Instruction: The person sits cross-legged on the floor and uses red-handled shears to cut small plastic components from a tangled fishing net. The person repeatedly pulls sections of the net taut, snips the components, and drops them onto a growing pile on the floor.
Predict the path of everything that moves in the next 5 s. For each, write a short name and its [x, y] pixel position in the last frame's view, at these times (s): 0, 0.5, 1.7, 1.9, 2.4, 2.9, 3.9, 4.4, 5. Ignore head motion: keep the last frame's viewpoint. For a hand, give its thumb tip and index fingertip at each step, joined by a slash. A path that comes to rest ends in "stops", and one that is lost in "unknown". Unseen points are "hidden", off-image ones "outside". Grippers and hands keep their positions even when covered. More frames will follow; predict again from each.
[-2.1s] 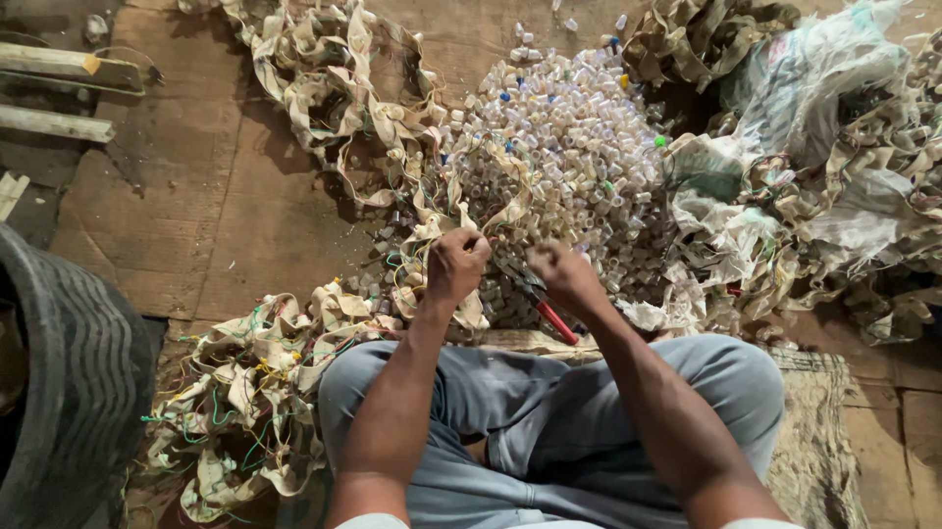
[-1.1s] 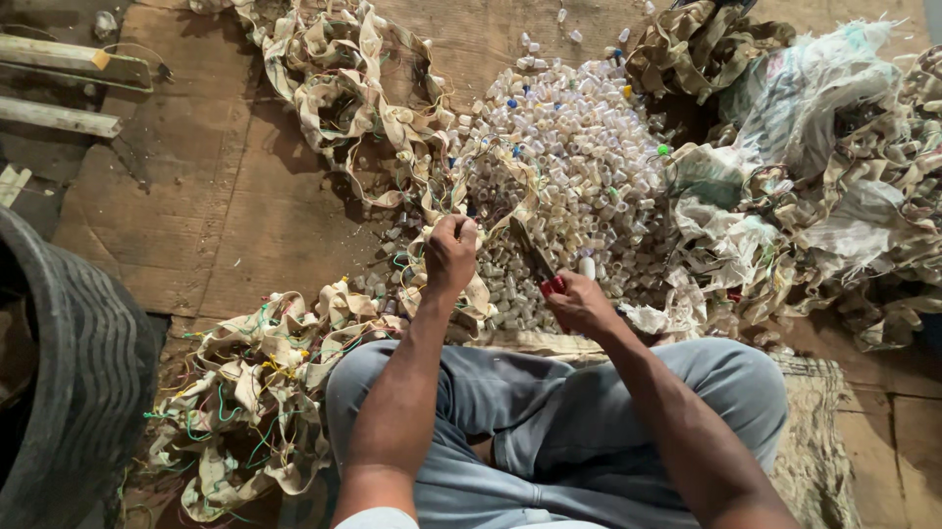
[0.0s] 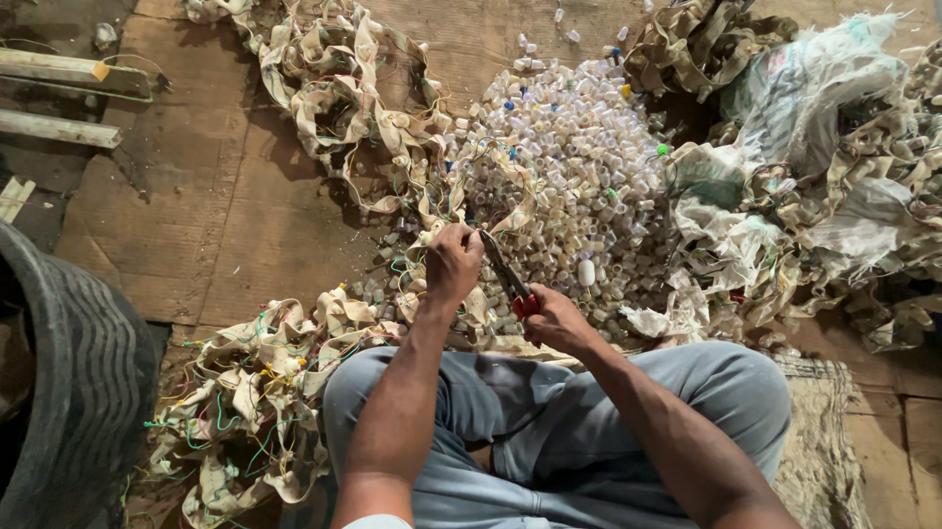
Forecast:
red-handled shears: [511, 285] [516, 282] [557, 252] [550, 266] [539, 307] [568, 376] [568, 376] [568, 376] [545, 328]
tangled beige fishing net strip: [449, 231] [450, 229] [446, 231] [446, 236] [445, 254] [478, 278] [483, 277] [473, 266] [467, 266]
left hand: [477, 233]/[472, 238] [477, 238]/[475, 236] [461, 236]/[467, 240] [435, 226]/[446, 227] [424, 247]/[433, 244] [546, 347]/[546, 345] [503, 302]/[503, 278] [500, 294]/[499, 281] [500, 274]/[496, 273]
right hand: [526, 319]/[520, 308] [535, 308]/[532, 301] [545, 254]/[545, 277] [535, 267]/[538, 280] [521, 297]/[536, 284] [518, 280]/[507, 269] [514, 291]/[506, 286] [531, 273]/[525, 271] [534, 307]/[542, 284]

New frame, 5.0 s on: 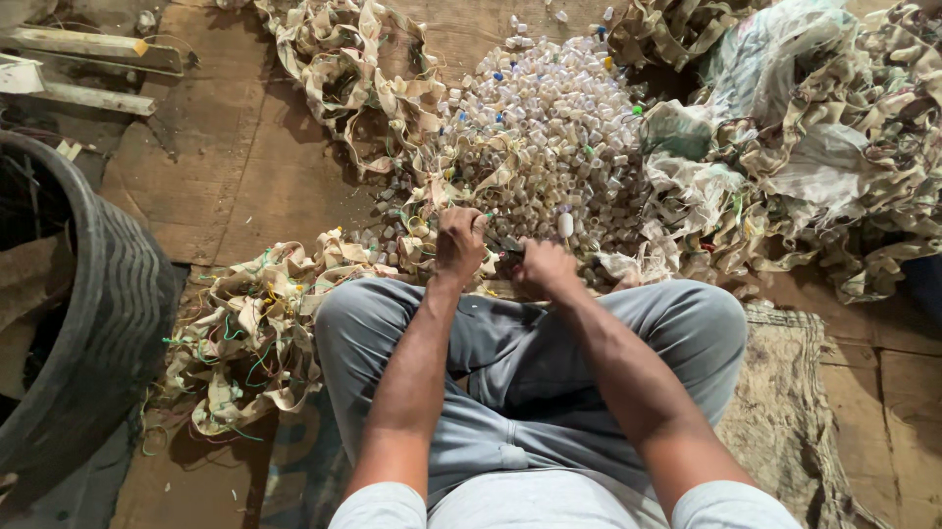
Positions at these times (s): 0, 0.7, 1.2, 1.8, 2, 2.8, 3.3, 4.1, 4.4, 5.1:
red-handled shears: [518, 259] [515, 215] [481, 221] [484, 224] [487, 223] [505, 221] [516, 260] [517, 248] [517, 248] [526, 260]
tangled beige fishing net strip: [453, 212] [437, 184] [435, 178] [437, 178] [437, 178] [435, 182] [448, 187] [471, 199] [474, 199] [462, 193]
left hand: [483, 218]/[480, 219] [442, 178]/[436, 177] [454, 181]/[449, 182] [455, 188]/[453, 193] [452, 193]/[454, 193] [431, 182]/[434, 188] [420, 186]/[444, 175] [489, 220]/[494, 203] [492, 221]/[489, 201] [481, 205]/[479, 197]
right hand: [521, 261]/[529, 242] [518, 256]/[516, 247] [494, 267]/[496, 253] [496, 268]/[497, 252] [490, 255]/[501, 248] [503, 243]/[505, 250] [508, 252]/[515, 236] [499, 213]/[494, 207] [505, 206]/[502, 204] [530, 255]/[535, 240]

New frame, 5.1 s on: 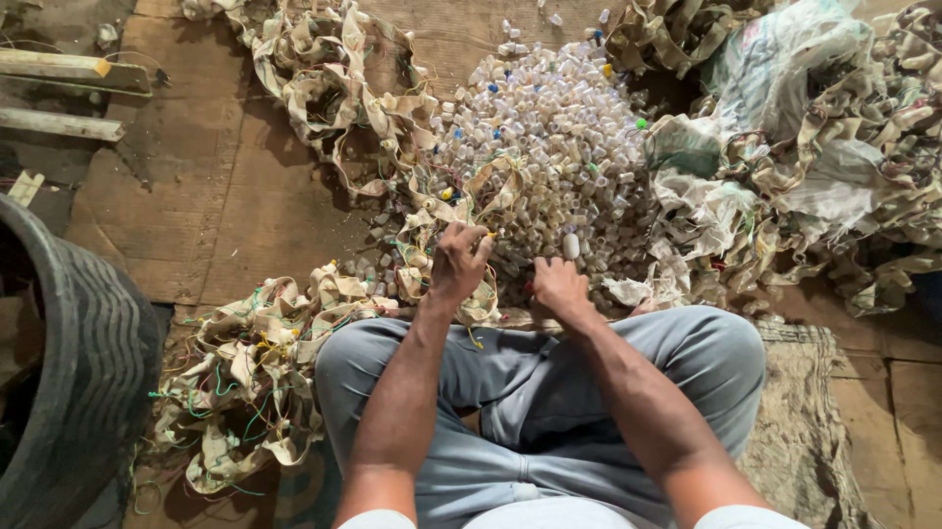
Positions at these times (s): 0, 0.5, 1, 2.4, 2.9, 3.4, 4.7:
red-handled shears: [531, 287] [533, 254] [509, 261] [530, 266] [529, 287] stops
tangled beige fishing net strip: [465, 226] [451, 216] [450, 214] [446, 215] [465, 218] [496, 240] [487, 234]
left hand: [487, 239]/[484, 230] [456, 218]/[453, 214] [460, 219]/[458, 215] [412, 213]/[427, 206] [447, 211]/[456, 208] [474, 238]/[486, 235] [499, 256]/[506, 235]
right hand: [535, 281]/[541, 265] [526, 272]/[538, 286] [514, 284]/[521, 284] [521, 272]/[532, 293] [527, 258]/[541, 250] [526, 237]/[520, 229] [523, 243]/[516, 243]

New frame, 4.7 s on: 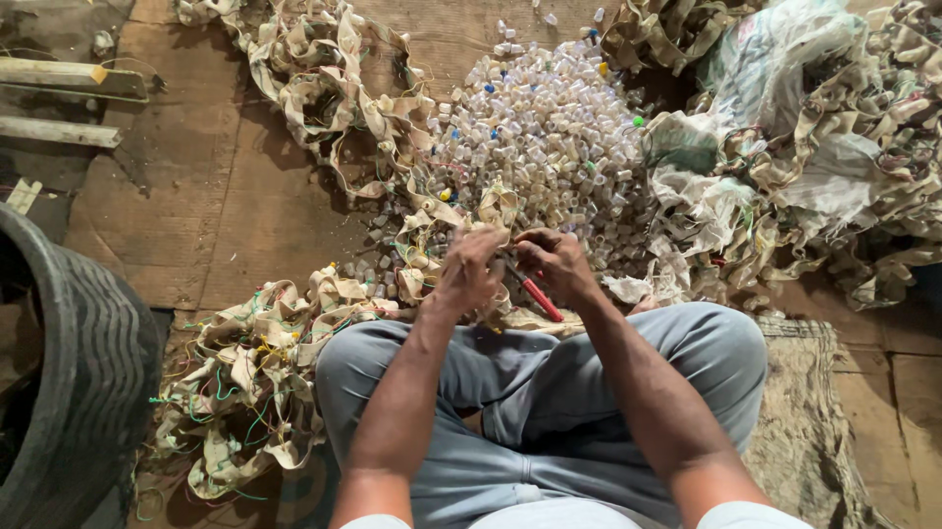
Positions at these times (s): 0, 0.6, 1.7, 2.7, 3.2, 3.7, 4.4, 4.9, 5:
red-handled shears: [527, 285] [525, 280] [503, 256] [536, 239] [538, 265] [539, 286] [539, 286] [530, 279] [532, 278]
tangled beige fishing net strip: [486, 234] [469, 229] [455, 222] [455, 229] [466, 225] [489, 230] [479, 224] stops
left hand: [498, 255]/[505, 234] [473, 229]/[475, 222] [455, 216]/[454, 210] [444, 215]/[446, 213] [478, 251]/[462, 252] [506, 241]/[500, 244] [501, 252]/[504, 231] [486, 228]/[484, 225] [481, 226]/[480, 224]
right hand: [522, 242]/[514, 242] [536, 284]/[547, 269] [507, 277]/[516, 288] [526, 254]/[537, 275] [531, 275]/[544, 293] [522, 247]/[521, 236] [530, 242]/[525, 247] [538, 281]/[550, 264] [539, 283]/[552, 264]

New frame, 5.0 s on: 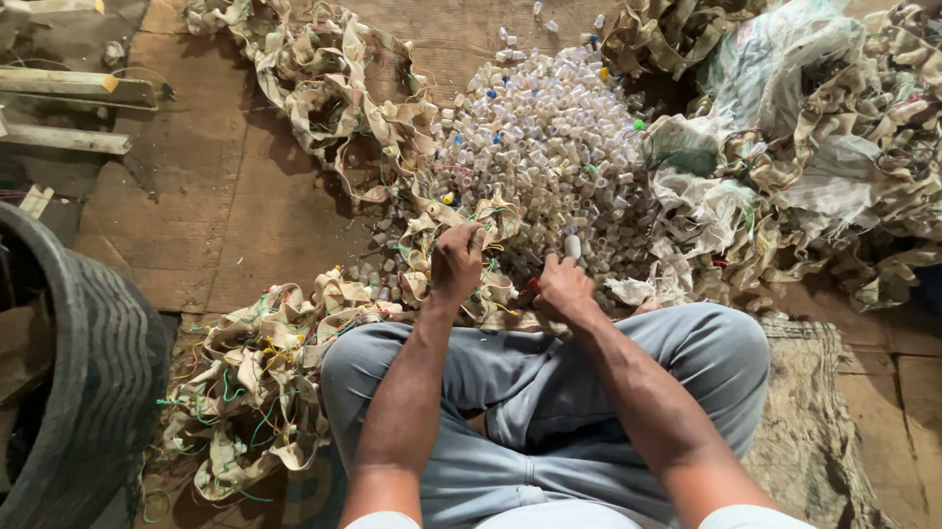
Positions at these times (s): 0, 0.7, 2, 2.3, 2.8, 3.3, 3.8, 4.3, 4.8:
red-handled shears: [531, 281] [503, 261] [493, 261] [486, 262] [514, 249] [541, 293] stops
tangled beige fishing net strip: [471, 226] [452, 230] [458, 231] [456, 231] [457, 233] [466, 234] [482, 235] [489, 242] [480, 237]
left hand: [480, 229]/[479, 228] [443, 216]/[442, 216] [454, 228]/[457, 225] [439, 226]/[444, 228] [448, 224]/[439, 217] [469, 244]/[467, 241] [491, 254]/[492, 245] [493, 259]/[489, 245] [501, 250]/[504, 238]
right hand: [538, 286]/[551, 266] [508, 288]/[515, 286] [494, 281]/[506, 286] [496, 281]/[508, 291] [523, 265]/[523, 273] [534, 251]/[539, 236] [504, 260]/[504, 255] [521, 261]/[520, 243] [520, 250]/[516, 238]

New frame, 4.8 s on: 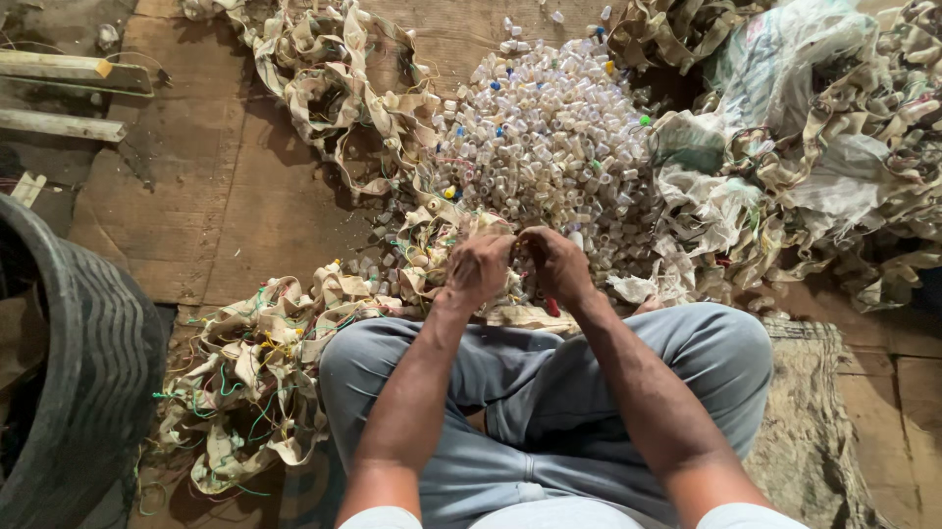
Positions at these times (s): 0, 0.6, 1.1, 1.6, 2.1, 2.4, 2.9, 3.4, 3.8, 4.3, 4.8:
red-handled shears: [548, 297] [537, 254] [509, 264] [502, 263] [502, 262] [507, 261] [530, 257] [542, 269] [543, 292] stops
tangled beige fishing net strip: [486, 232] [472, 231] [456, 229] [457, 230] [457, 229] [458, 230] [457, 229] [461, 230] [475, 253] [482, 250] [485, 239]
left hand: [507, 246]/[511, 234] [488, 234]/[488, 225] [453, 216]/[449, 208] [464, 222]/[463, 213] [465, 225]/[466, 218] [466, 226]/[467, 219] [449, 215]/[449, 212] [453, 233]/[460, 234] [541, 317]/[549, 321] [541, 297]/[548, 288] [506, 243]/[506, 233]
right hand: [526, 246]/[523, 234] [538, 274]/[547, 278] [511, 275]/[522, 288] [506, 281]/[519, 289] [503, 281]/[519, 292] [500, 280]/[521, 280] [521, 260]/[527, 276] [531, 263]/[549, 259] [511, 258]/[506, 242] [525, 239]/[520, 238] [522, 245]/[511, 234]

